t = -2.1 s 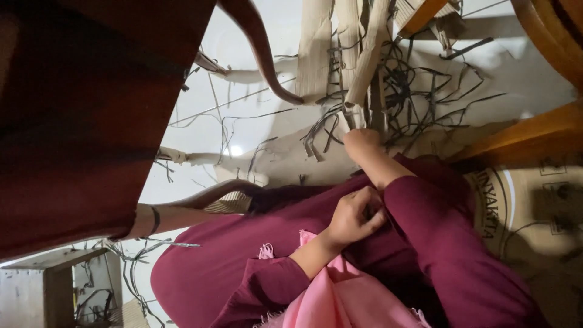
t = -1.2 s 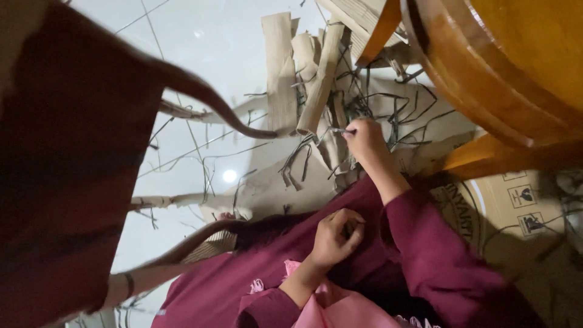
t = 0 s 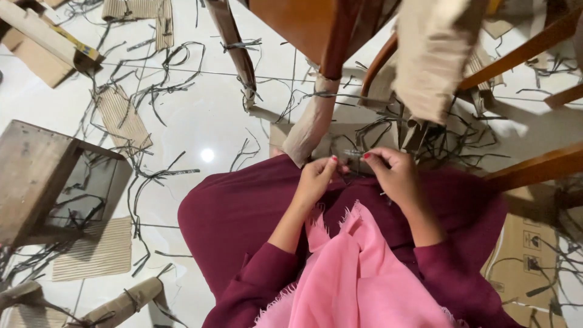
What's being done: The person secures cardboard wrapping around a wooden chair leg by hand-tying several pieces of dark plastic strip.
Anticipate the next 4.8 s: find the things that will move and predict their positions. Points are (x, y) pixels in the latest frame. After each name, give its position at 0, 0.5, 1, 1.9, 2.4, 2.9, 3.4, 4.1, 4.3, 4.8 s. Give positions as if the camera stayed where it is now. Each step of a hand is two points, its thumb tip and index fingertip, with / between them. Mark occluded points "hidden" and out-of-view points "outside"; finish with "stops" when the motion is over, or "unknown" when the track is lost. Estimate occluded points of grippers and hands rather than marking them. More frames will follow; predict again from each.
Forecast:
dark plastic strip: (353, 155) (371, 130) (345, 120) (300, 125) (321, 124) (325, 128) (328, 126) (317, 122) (314, 117) (304, 105)
left hand: (335, 159)/(343, 166) (323, 143)/(305, 113) (310, 119)/(318, 101) (316, 108)/(309, 102) (317, 124)/(311, 124) (320, 125)/(318, 130) (325, 120)/(317, 117) (317, 124)/(318, 128) (318, 122)/(319, 126) (307, 117)/(294, 91)
right hand: (366, 153)/(366, 152) (381, 138)/(376, 136) (347, 108)/(342, 109) (329, 135)/(352, 135) (330, 121)/(342, 140) (337, 114)/(334, 114) (339, 136)/(336, 139) (317, 129)/(317, 120) (317, 124)/(311, 122) (324, 119)/(312, 119)

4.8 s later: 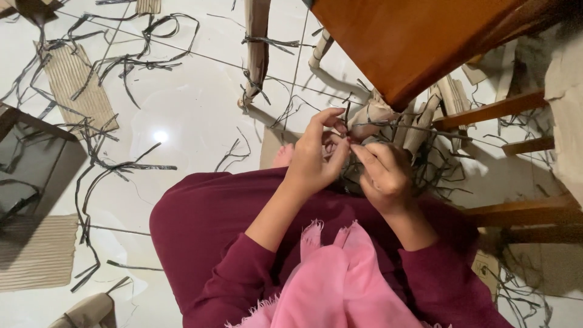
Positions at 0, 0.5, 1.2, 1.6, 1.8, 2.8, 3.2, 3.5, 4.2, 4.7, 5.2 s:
dark plastic strip: (347, 128) (347, 139) (334, 137) (330, 132) (328, 132) (351, 141) (348, 137) (347, 132) (347, 137) stops
left hand: (345, 141)/(340, 111) (348, 151)/(350, 150) (328, 127)/(329, 132) (324, 125)/(327, 128) (319, 124)/(323, 127) (346, 147)/(349, 151) (352, 144)/(352, 147) (349, 141)/(341, 126) (346, 144)/(324, 131) (344, 148)/(321, 111) (336, 140)/(320, 132)
right hand: (368, 148)/(354, 145) (353, 150)/(350, 150) (351, 160)/(347, 168) (364, 160)/(362, 162) (358, 157)/(359, 160) (355, 147)/(350, 149) (352, 145)/(352, 145) (356, 143)/(350, 143) (356, 144)/(356, 146) (348, 147)/(350, 147) (365, 146)/(365, 147)

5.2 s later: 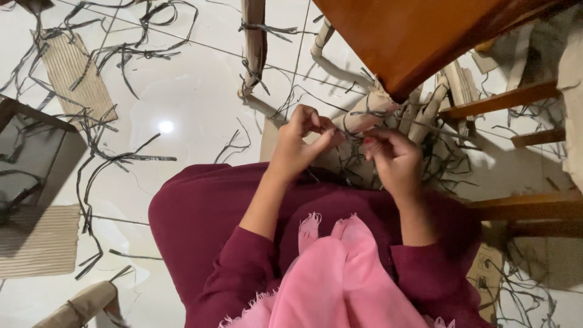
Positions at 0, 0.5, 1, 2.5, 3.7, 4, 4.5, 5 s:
dark plastic strip: hidden (351, 173) (341, 152) (310, 160) (319, 145) (317, 138) (316, 144) (312, 145)
left hand: (334, 131)/(317, 122) (334, 218)/(332, 208) (337, 209)/(324, 200) (308, 150)/(310, 151) (317, 145)/(317, 149) (316, 154)/(310, 124) (313, 146)/(313, 146) (298, 125)/(307, 132)
right hand: (365, 136)/(365, 138) (355, 173)/(360, 172) (345, 163)/(343, 167) (335, 131)/(336, 144) (327, 154)/(321, 154) (330, 151)/(324, 148) (319, 157)/(318, 152) (314, 160)/(314, 167)

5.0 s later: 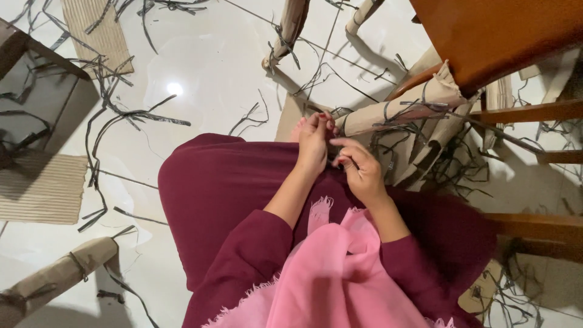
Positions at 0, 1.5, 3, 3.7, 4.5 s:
dark plastic strip: (335, 135) (351, 131) (339, 115) (347, 115) (345, 124)
left hand: (321, 111)/(330, 119) (352, 130)/(349, 125) (344, 137)/(333, 107) (340, 130)/(324, 111) (338, 126)/(322, 123)
right hand: (338, 152)/(335, 159) (354, 162)/(356, 166) (364, 135)/(347, 128) (349, 133)/(348, 130) (360, 135)/(359, 133)

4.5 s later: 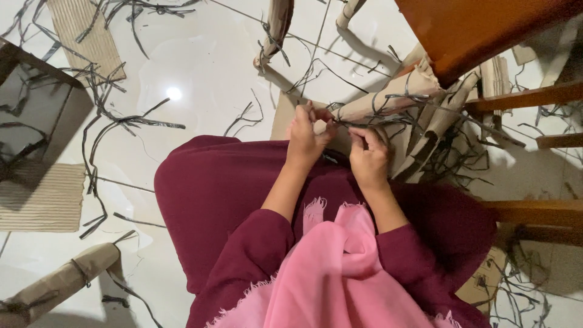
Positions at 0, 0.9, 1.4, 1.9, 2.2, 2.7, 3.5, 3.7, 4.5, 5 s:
dark plastic strip: hidden hidden (372, 151) (356, 120) (321, 109) (320, 142) (327, 142) (320, 140) stops
left hand: (332, 122)/(316, 119) (372, 181)/(365, 173) (358, 174)/(353, 169) (311, 119)/(306, 120) (318, 99)/(317, 96) (312, 139)/(317, 135) (321, 146)/(323, 140) (316, 135)/(316, 133) (312, 136)/(317, 120) (326, 143)/(316, 134)
right hand: (355, 129)/(353, 127) (379, 162)/(387, 164) (379, 144)/(376, 143) (354, 121)/(351, 112) (350, 119)/(347, 122) (340, 139)/(333, 137) (330, 148)/(334, 138) (332, 146)/(330, 142) (332, 151)/(327, 149) (330, 149)/(323, 144)

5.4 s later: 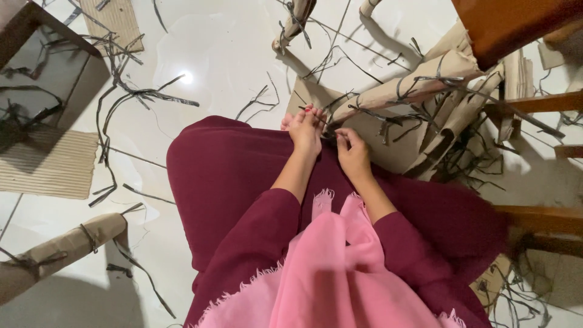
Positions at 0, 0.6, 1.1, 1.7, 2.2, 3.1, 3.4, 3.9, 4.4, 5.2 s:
dark plastic strip: (326, 128) (326, 125) (334, 126) (337, 133) (340, 135) (335, 123) stops
left hand: (311, 108)/(312, 106) (316, 106)/(319, 102) (334, 132)/(331, 128) (335, 126)/(335, 126) (334, 127)/(330, 126) (334, 122)/(332, 124) (333, 123)/(332, 126) (332, 125)/(329, 129) (331, 128)/(327, 125) (332, 126)/(333, 120)
right hand: (341, 135)/(337, 130) (358, 120)/(352, 119) (349, 130)/(348, 127) (343, 144)/(339, 141) (352, 137)/(354, 134) (340, 126)/(338, 123) (336, 128)/(335, 125) (334, 125)/(335, 122) (332, 124)/(336, 124) (340, 122)/(345, 119)

